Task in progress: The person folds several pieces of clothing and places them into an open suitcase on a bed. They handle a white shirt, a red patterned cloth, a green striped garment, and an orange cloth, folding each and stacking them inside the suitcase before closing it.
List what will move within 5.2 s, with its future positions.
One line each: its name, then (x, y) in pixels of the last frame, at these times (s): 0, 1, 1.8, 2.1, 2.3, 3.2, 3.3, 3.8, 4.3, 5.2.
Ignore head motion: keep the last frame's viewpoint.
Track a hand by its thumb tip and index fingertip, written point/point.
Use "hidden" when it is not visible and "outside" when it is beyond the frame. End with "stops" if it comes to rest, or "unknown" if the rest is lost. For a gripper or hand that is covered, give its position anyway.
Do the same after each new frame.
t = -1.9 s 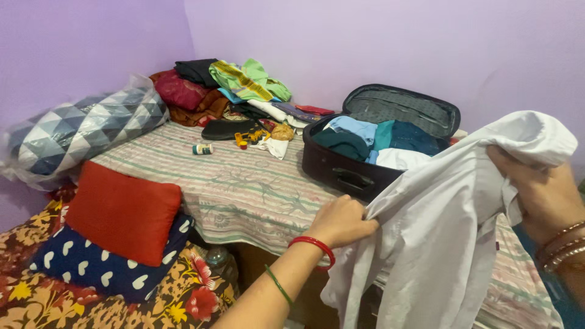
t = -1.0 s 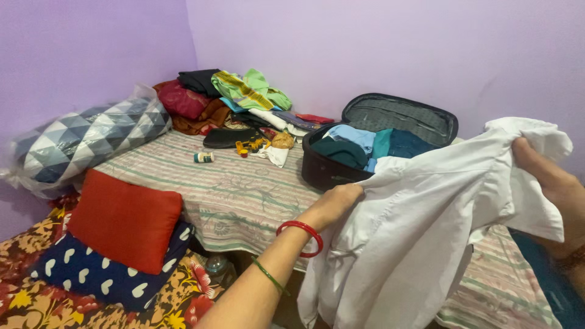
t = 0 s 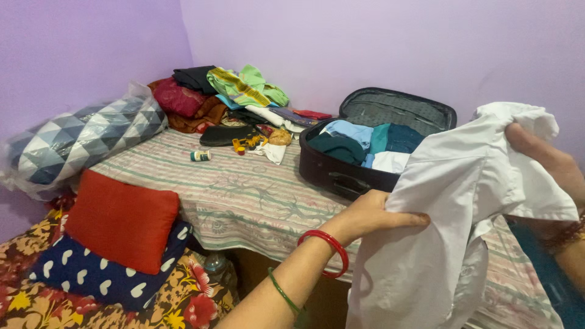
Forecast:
white shirt: (448, 219) (442, 216) (409, 270) (406, 268) (402, 270) (432, 260) (431, 256) (414, 251) (403, 250) (413, 245)
left hand: (424, 225)/(418, 213) (404, 221)/(410, 231) (408, 200)/(420, 211) (419, 199)/(424, 212) (421, 206)/(427, 214) (405, 251)/(395, 212) (409, 250)/(397, 212) (401, 234)/(400, 221) (404, 188)/(416, 195) (432, 249)/(384, 168)
right hand: (510, 125)/(491, 123) (497, 115)/(471, 115) (417, 238)/(408, 178) (413, 242)/(410, 205) (412, 234)/(407, 202) (439, 199)/(428, 171) (444, 194)/(438, 166) (446, 178)/(455, 148) (391, 267)/(413, 186) (414, 239)/(420, 192)

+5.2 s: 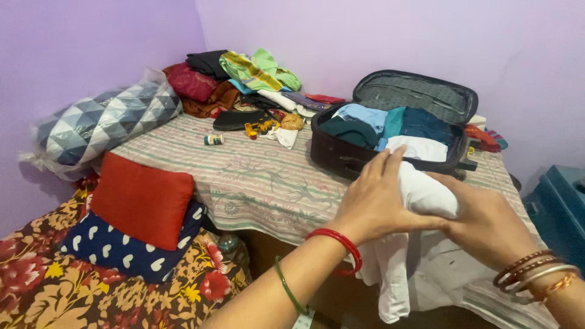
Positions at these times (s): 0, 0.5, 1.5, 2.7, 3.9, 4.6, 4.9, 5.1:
white shirt: (420, 224) (431, 238) (409, 192) (408, 221) (360, 216) (359, 164) (388, 134) (400, 120)
left hand: (439, 228)/(395, 148) (406, 229)/(390, 173) (398, 174)/(411, 167) (382, 229)/(380, 208) (328, 225)/(329, 208) (336, 169)/(338, 158) (367, 137)/(369, 126) (384, 126)/(384, 114)
right hand: (422, 219)/(431, 172) (431, 219)/(427, 188) (401, 240)/(414, 168) (416, 220)/(392, 187) (382, 222)/(362, 196) (385, 175)/(369, 150) (416, 145)/(398, 123) (425, 129)/(411, 110)

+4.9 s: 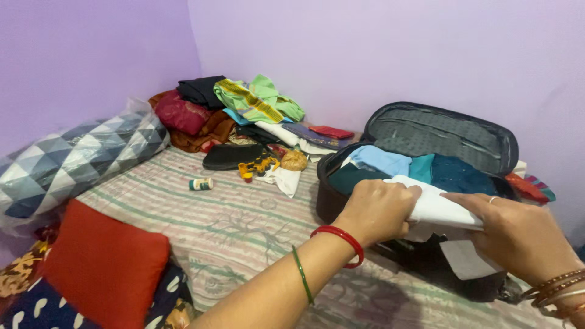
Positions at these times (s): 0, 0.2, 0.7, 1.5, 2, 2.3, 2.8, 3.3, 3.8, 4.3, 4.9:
white shirt: (437, 212) (451, 187) (461, 180) (453, 206) (453, 217) (454, 218) (446, 226) (449, 226) (456, 207) stops
left hand: (405, 216)/(408, 199) (427, 195)/(427, 178) (438, 193)/(445, 169) (426, 215)/(437, 194) (435, 244)/(429, 222) (437, 222)/(435, 209) (443, 234)/(436, 215) (443, 232)/(436, 215) (462, 222)/(454, 206) (484, 257)/(468, 235) outside
right hand: (482, 230)/(451, 193) (490, 201)/(466, 172) (493, 190)/(475, 171) (477, 224)/(465, 202) (475, 250)/(465, 233) (475, 229)/(477, 223) (450, 247)/(445, 213) (451, 247)/(445, 214) (469, 211)/(476, 197) (484, 247)/(494, 229) outside

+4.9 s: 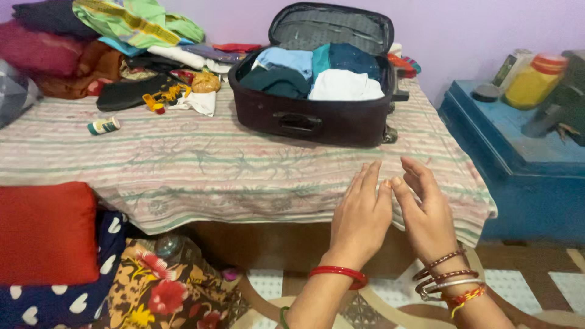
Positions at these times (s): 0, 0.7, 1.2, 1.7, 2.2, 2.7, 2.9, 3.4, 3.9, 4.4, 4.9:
left hand: (385, 186)/(376, 162) outside/(515, 307) outside unknown
right hand: (396, 182)/(405, 160) outside/(580, 320) outside unknown

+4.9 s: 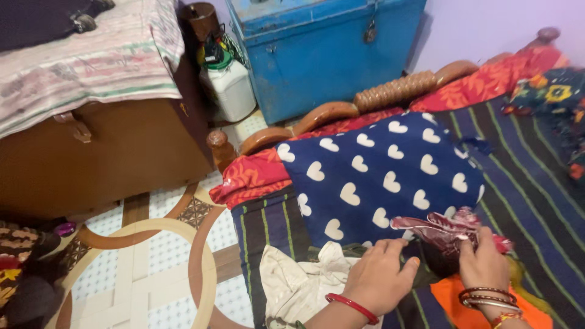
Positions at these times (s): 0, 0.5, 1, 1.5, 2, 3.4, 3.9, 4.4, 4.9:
red and white newspaper-print garment: (452, 234) (431, 241) hidden hidden hidden outside outside outside outside
left hand: (416, 262)/(403, 241) (377, 301)/(326, 213) outside/(102, 279) outside outside outside outside outside outside
right hand: (465, 238)/(475, 234) (560, 207)/(529, 171) (132, 234)/(107, 141) outside outside outside outside outside outside

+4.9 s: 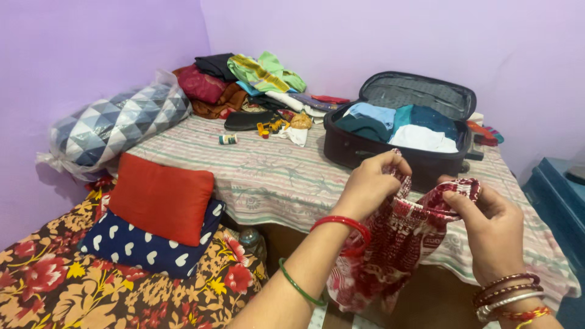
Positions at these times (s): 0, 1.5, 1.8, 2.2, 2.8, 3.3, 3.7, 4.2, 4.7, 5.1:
red and white newspaper-print garment: (398, 239) (433, 232) (439, 226) (419, 203) (445, 232) (440, 228) (445, 230) (443, 225) (442, 225) (460, 247)
left hand: (397, 183)/(406, 173) (440, 202)/(432, 164) (425, 175)/(427, 182) (419, 135)/(429, 138) (403, 178)/(383, 155) (402, 190)/(397, 181) (411, 172)/(418, 167) (412, 144)/(427, 151) (397, 148)/(408, 154) (459, 220)/(416, 157)
right hand: (450, 198)/(447, 187) (477, 177)/(471, 169) (489, 172)/(480, 162) (443, 222)/(436, 217) (508, 178)/(498, 164) (493, 225)/(496, 186) (514, 214)/(508, 209) (511, 232)/(480, 213) (489, 213)/(471, 206) (487, 188)/(472, 184)

